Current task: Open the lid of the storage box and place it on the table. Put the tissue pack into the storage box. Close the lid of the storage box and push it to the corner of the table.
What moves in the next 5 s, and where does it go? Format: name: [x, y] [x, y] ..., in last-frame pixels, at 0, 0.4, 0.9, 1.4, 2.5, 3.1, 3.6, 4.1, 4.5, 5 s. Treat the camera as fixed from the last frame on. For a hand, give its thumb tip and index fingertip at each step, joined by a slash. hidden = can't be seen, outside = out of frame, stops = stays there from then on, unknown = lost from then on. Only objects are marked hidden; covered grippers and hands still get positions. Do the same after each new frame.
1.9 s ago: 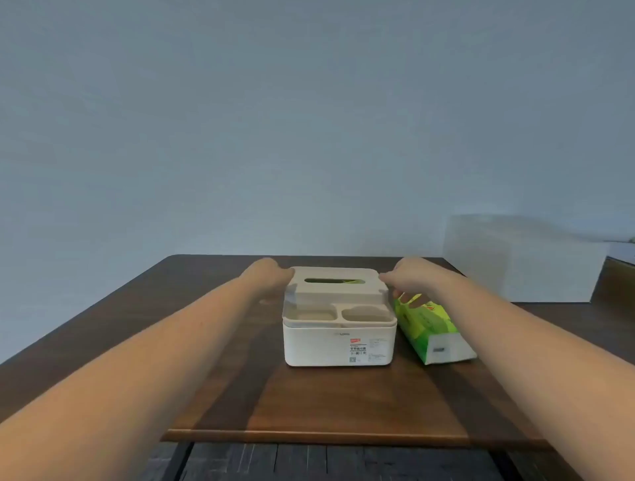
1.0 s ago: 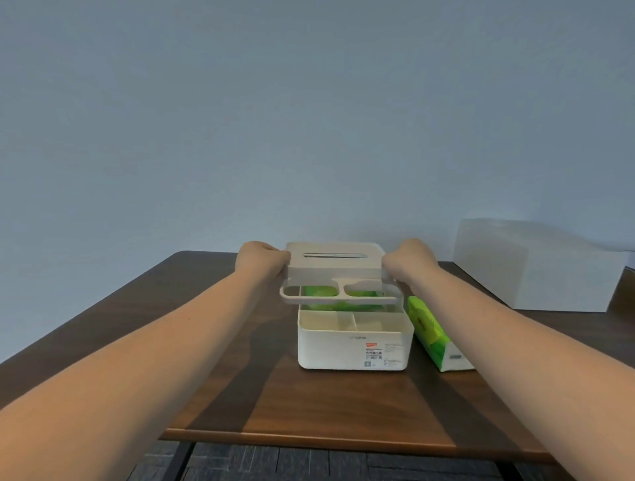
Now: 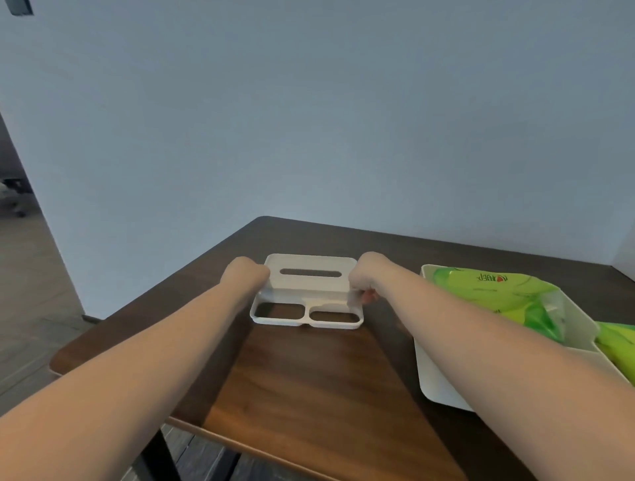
white slotted box lid: [309, 290] [307, 296] [335, 289] [335, 289] [335, 289] [335, 289] [335, 289] [335, 289] [311, 296] [312, 293]
green tissue pack: [499, 300] [499, 300] [499, 300] [499, 304] [444, 211] [406, 260] [402, 264] [394, 261] stops
green tissue pack: [618, 347] [618, 347] outside outside outside [510, 262] [520, 304] stops
left hand: [257, 274]/[258, 278] [258, 274]/[261, 274] [342, 255]/[345, 260] [500, 310]/[484, 286] [427, 188]/[419, 193] [392, 251]/[390, 252] [384, 254]/[377, 250] [341, 243]/[334, 254] [284, 266]/[276, 266] [276, 269]/[264, 267]
right hand: [361, 289]/[364, 293] [359, 275]/[362, 280] [494, 244]/[486, 253] [607, 332]/[628, 319] [614, 276]/[634, 231] [495, 268]/[479, 206] [507, 319]/[454, 262] [458, 271]/[446, 248] [366, 270]/[359, 259] [336, 295]/[347, 284]

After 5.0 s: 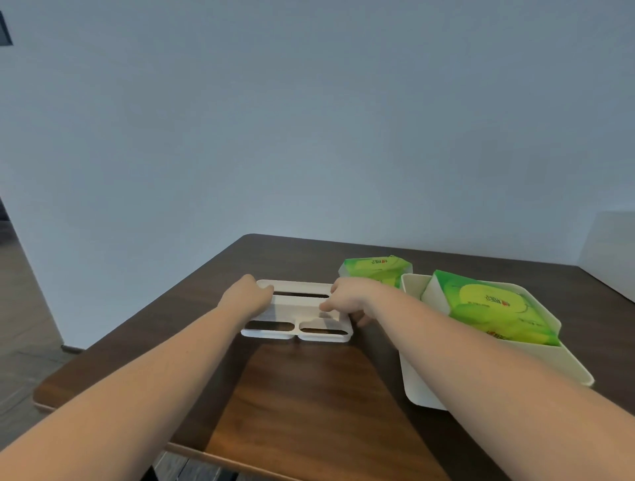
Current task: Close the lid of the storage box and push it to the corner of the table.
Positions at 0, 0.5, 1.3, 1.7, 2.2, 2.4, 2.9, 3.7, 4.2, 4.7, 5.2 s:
white slotted box lid: [299, 307] [348, 270] [539, 324] [541, 331] [533, 335] [528, 330] [525, 328] [561, 350] [577, 357] [629, 322] [619, 263]
white storage box: [456, 365] [456, 365] [456, 365] [456, 365] [456, 365] [456, 365] [456, 365] [466, 368] [466, 367] [516, 349] [560, 304]
green tissue pack: [490, 311] [490, 311] [490, 311] [490, 311] [490, 311] [490, 311] [490, 311] [490, 311] [490, 311] [554, 290] [583, 254]
left hand: [264, 286]/[252, 285] [288, 253]/[285, 264] [405, 283]/[407, 280] [407, 294]/[406, 285] [401, 302]/[408, 303] [397, 300]/[403, 305] [401, 282]/[401, 294] [419, 327]/[411, 355] [415, 336]/[415, 369] [467, 315]/[466, 337] [516, 272]/[522, 283]
right hand: [323, 309]/[333, 298] [381, 251]/[389, 257] [550, 305]/[548, 309] [558, 314]/[565, 320] [552, 323]/[557, 329] [547, 319]/[554, 323] [539, 318]/[545, 323] [572, 349]/[563, 364] [585, 392]/[564, 386] [603, 366]/[628, 366] outside

